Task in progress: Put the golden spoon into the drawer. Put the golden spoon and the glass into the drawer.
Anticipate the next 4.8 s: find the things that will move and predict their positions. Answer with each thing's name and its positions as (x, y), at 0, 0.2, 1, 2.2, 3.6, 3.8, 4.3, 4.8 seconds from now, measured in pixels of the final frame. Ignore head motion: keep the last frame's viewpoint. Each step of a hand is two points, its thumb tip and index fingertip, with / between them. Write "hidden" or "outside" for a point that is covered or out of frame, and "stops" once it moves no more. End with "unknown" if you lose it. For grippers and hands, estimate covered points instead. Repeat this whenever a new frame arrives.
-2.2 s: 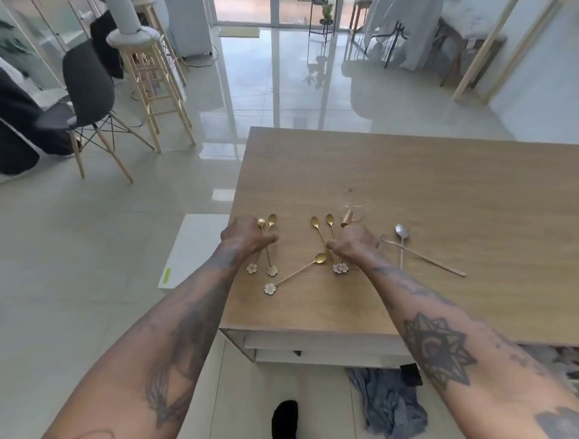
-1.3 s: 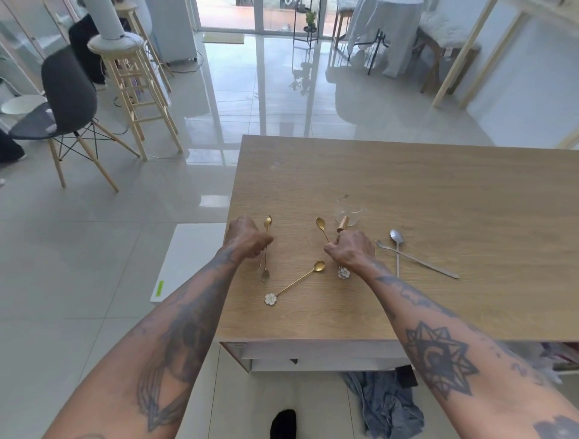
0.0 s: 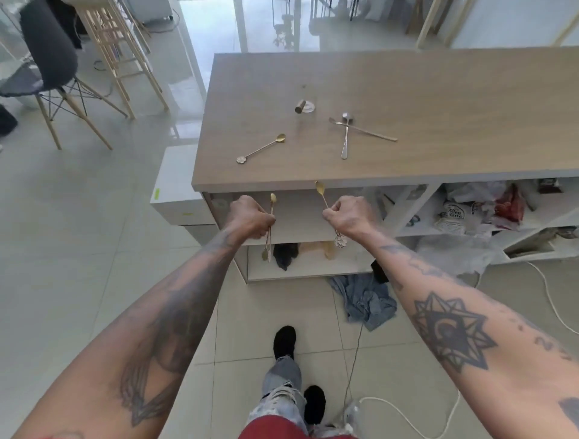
pair of golden flower spoons: (270, 228) (267, 253) (269, 215) (271, 211) stops
pair of golden flower spoons: (329, 214) (318, 237) (301, 214) stops
single golden flower spoon: (261, 148) (261, 148) hidden (263, 139) (248, 101) (253, 86) (276, 199) (280, 234)
small glass with wooden handle: (305, 104) (305, 104) (305, 104) (305, 104) (316, 63) (334, 40) (352, 155) (324, 221)
left hand: (270, 221)/(269, 225) (269, 246)/(266, 250) (269, 213)/(266, 215) (240, 142)/(240, 146) (251, 108)/(246, 117) (256, 92)/(253, 100) (279, 194)/(277, 202) (279, 236)/(275, 240)
right hand: (328, 210)/(333, 226) (315, 234)/(321, 246) (300, 212)/(305, 215) (345, 123)/(343, 134) (316, 81)/(313, 86) (333, 70)/(332, 75) (354, 182)/(352, 187) (329, 237)/(328, 242)

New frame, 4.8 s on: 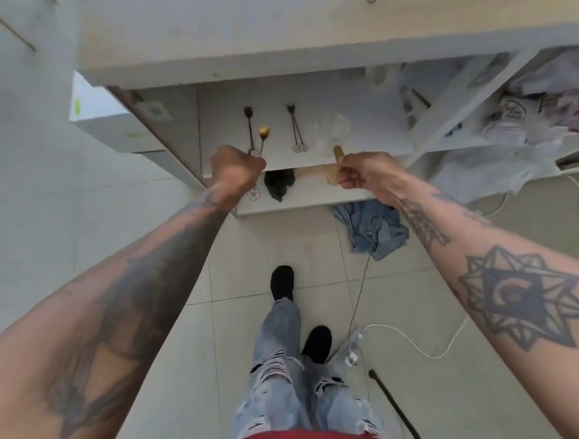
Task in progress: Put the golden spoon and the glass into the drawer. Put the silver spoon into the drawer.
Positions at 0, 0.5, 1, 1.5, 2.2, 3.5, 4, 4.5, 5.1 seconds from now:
single golden flower spoon: (260, 161) (270, 131) stops
small glass with wooden handle: (333, 134) (318, 107) stops
pair of long silver spoons: outside outside outside outside outside outside (342, 160) (302, 146) (286, 132)
left hand: (262, 163)/(257, 170) (267, 130)/(258, 130) (260, 134)/(258, 138) (255, 112)/(258, 110) outside outside (254, 166)/(232, 141) (248, 165)/(234, 151) (245, 138)/(234, 128)
right hand: (339, 161)/(337, 168) (322, 130)/(322, 133) (326, 118)/(332, 129) (476, 33)/(464, 61) outside outside (333, 135)/(336, 150) (290, 134)/(295, 139) (287, 109)/(291, 113)

